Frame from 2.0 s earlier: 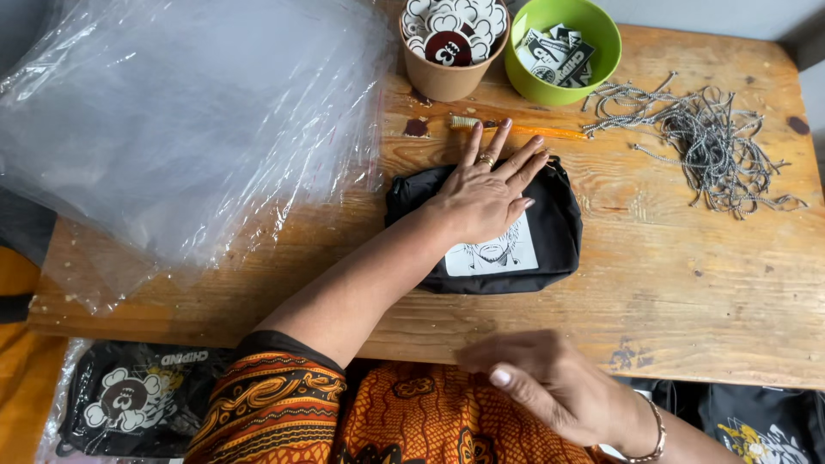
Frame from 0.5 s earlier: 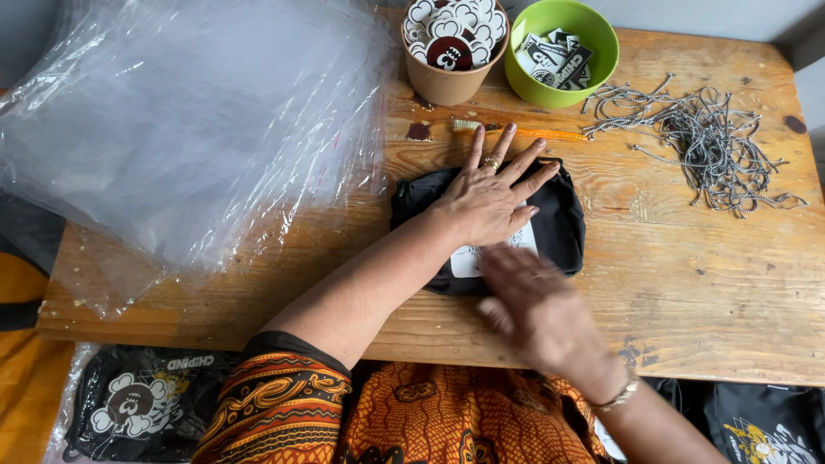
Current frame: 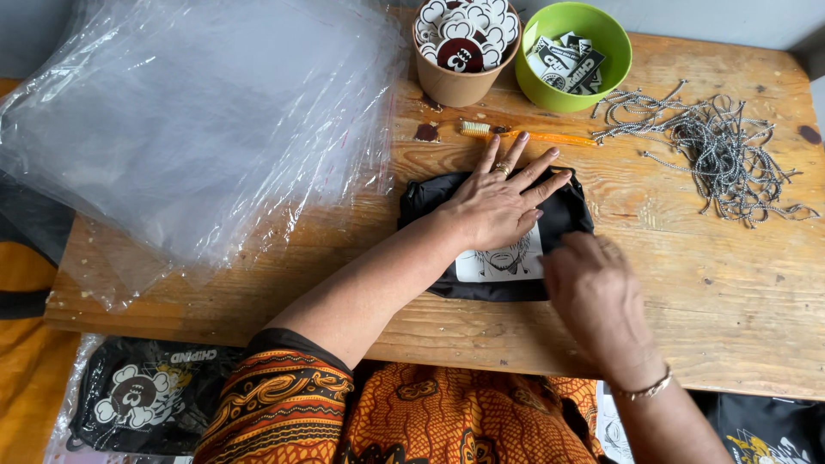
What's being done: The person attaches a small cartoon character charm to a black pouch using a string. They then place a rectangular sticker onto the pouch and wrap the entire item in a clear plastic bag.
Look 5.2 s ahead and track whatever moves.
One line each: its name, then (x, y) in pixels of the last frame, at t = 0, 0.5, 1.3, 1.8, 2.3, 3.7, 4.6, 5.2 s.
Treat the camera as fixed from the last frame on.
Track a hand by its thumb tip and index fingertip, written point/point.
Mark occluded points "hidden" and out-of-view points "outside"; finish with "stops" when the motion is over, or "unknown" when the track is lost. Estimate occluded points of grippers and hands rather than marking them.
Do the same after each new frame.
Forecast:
left hand: (539, 212)/(571, 173) (547, 205)/(567, 172) (557, 213)/(568, 162) (566, 264)/(547, 184) (544, 261)/(521, 191) (536, 290)/(514, 193) (538, 293)/(513, 190) (531, 282)/(506, 188)
right hand: (545, 262)/(552, 260) (485, 289)/(494, 274) (483, 282)/(504, 225) (485, 286)/(506, 229) (567, 235)/(551, 195) (537, 220)/(558, 232) (541, 239)/(559, 223) (520, 271)/(546, 216)

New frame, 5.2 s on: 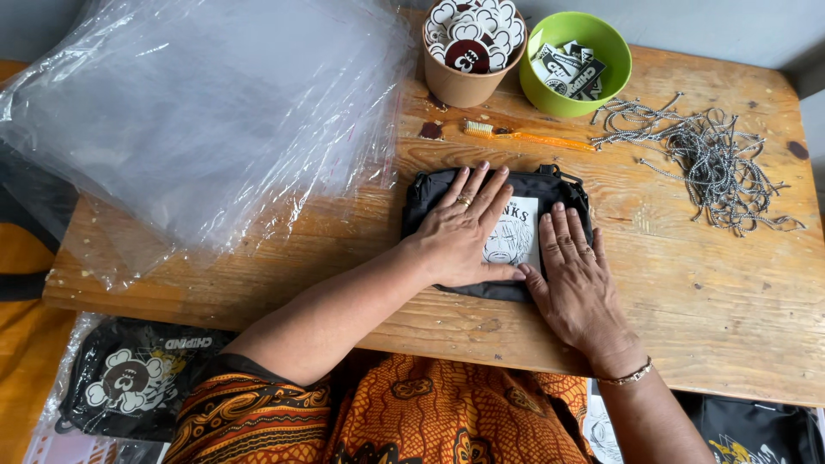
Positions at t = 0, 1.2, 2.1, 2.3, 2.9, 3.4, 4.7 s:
left hand: (528, 278)/(507, 188) (517, 278)/(502, 195) (513, 269)/(502, 192) (517, 270)/(492, 187) (543, 275)/(511, 200) (530, 251)/(473, 172) (512, 255)/(449, 171)
right hand: (518, 269)/(545, 217) (478, 257)/(505, 202) (468, 268)/(490, 206) (499, 245)/(528, 192) (505, 258)/(533, 197) (503, 261)/(532, 196) (495, 255)/(530, 194)

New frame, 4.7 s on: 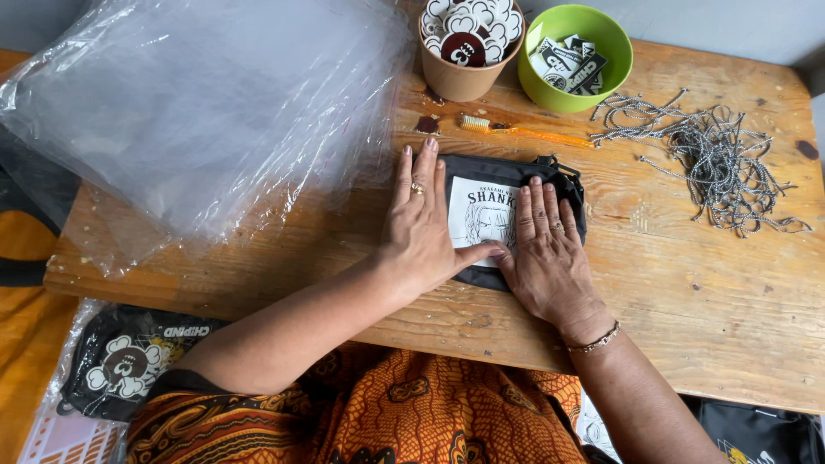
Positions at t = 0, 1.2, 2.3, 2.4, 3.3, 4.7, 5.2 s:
skull and crossbones cartoon charm: (463, 49) (463, 49) (463, 49) (463, 49) (461, 44) (501, 183) (515, 239)
left hand: (503, 252)/(442, 165) (510, 256)/(512, 195) (529, 255)/(518, 190) (528, 255)/(518, 190) (528, 254)/(518, 191) (491, 165)/(494, 171) (517, 225)/(522, 207)
right hand: (487, 251)/(525, 191) (520, 227)/(533, 187) (459, 58)/(500, 20) (458, 57)/(494, 30) (481, 45)/(496, 43) (512, 234)/(510, 235) (633, 120)/(639, 114)

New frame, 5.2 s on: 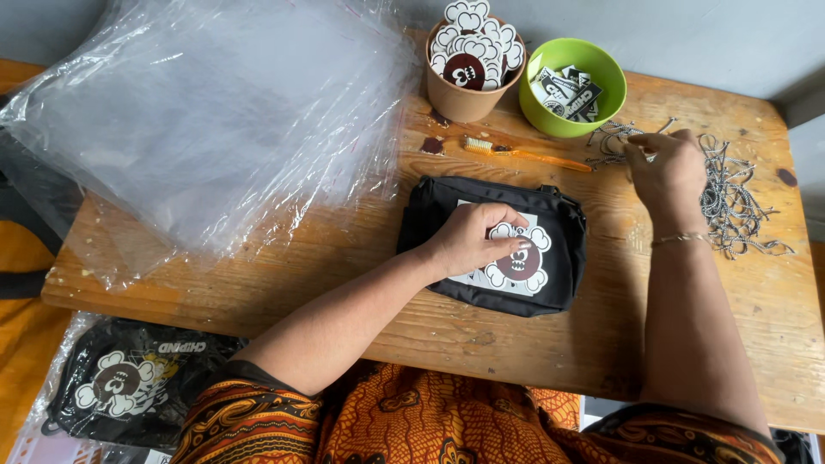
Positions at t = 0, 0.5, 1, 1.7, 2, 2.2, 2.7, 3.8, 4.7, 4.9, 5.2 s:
skull and crossbones cartoon charm: (518, 258) (515, 258) (516, 253) (519, 235) (512, 227) (502, 203) (519, 236) (506, 213) stops
black and white string: hidden (660, 147) (736, 167) (533, 223) (527, 225) (555, 221) (522, 201) (531, 199) (522, 201) stops
left hand: (521, 245)/(525, 227) (521, 243)/(524, 227) (516, 235)/(523, 222) (528, 216)/(530, 224) (520, 212)/(512, 218) (501, 185)/(492, 198) (528, 219)/(513, 227) (516, 209)/(515, 196) (518, 204)/(517, 195) (519, 207)/(516, 202) (522, 206)/(517, 205)
right hand: (627, 146)/(633, 140) (663, 139)/(666, 139) (756, 144)/(748, 149) (538, 230)/(538, 221) (533, 237)/(536, 221) (590, 242)/(593, 229) (525, 204)/(526, 204) (533, 207)/(531, 204) stops

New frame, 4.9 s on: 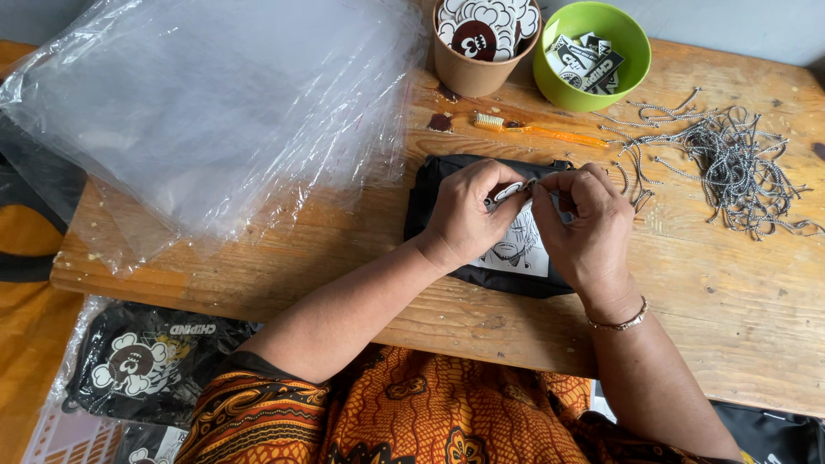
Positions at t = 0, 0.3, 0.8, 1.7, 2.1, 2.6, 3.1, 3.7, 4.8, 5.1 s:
skull and crossbones cartoon charm: (511, 193) (511, 195) (511, 195) (524, 230) (524, 232) (522, 233) stops
black and white string: (532, 184) (531, 183) (529, 185) (530, 198) (530, 200) (523, 204) (525, 206) (532, 212) (524, 204) (528, 199)
left hand: (528, 188)/(525, 182) (531, 187)/(526, 186) (525, 190)/(521, 184) (530, 204)/(534, 201) (530, 205)/(534, 207) (514, 179)/(520, 191) (526, 209)/(524, 215) (529, 221)/(533, 217) (527, 192)/(530, 204) (528, 201)/(523, 203)
right hand: (539, 183)/(543, 189) (538, 183)/(542, 190) (537, 183)/(541, 186) (535, 200)/(539, 195) (536, 202)/(540, 197) (533, 210)/(533, 203) (534, 214)/(534, 204) (538, 217)/(538, 209) (533, 217)/(533, 209) (530, 213)/(530, 205)

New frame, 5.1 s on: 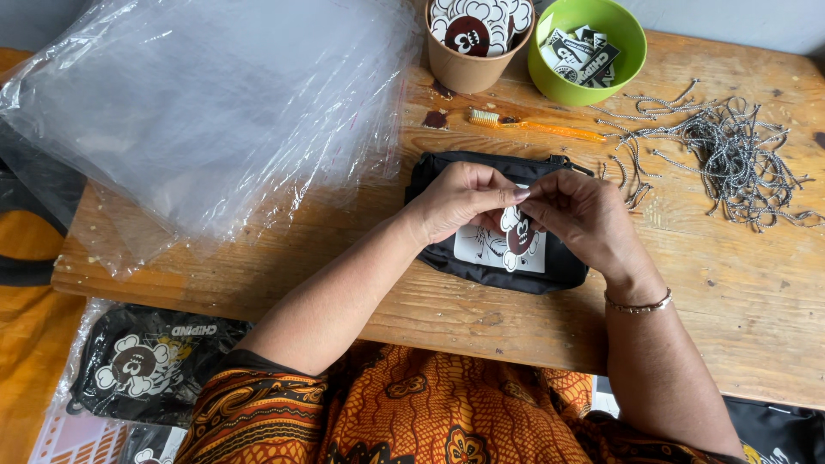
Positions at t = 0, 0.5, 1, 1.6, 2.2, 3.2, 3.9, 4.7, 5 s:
skull and crossbones cartoon charm: (520, 235) (524, 242) (524, 252) (527, 262) (532, 263) (523, 263) (520, 263) (532, 273) (533, 277)
black and white string: (523, 195) (531, 215) (535, 210) (523, 219) (537, 223) (524, 221) (541, 230) (551, 223) (553, 227)
left hand: (523, 196)/(519, 198) (514, 221)/(518, 203) (520, 229)/(522, 214) (517, 214)/(526, 190) (543, 215)/(544, 208) (525, 230)/(538, 194) (530, 217)/(534, 213) (546, 217)/(553, 214) (550, 224)/(550, 222)
right hand: (526, 208)/(526, 201) (548, 228)/(542, 221) (553, 209)/(549, 216) (524, 229)/(525, 222) (543, 230)/(545, 222) (531, 247)/(542, 249) (547, 244)/(550, 237) (546, 225)/(545, 230) (538, 227)/(537, 233)

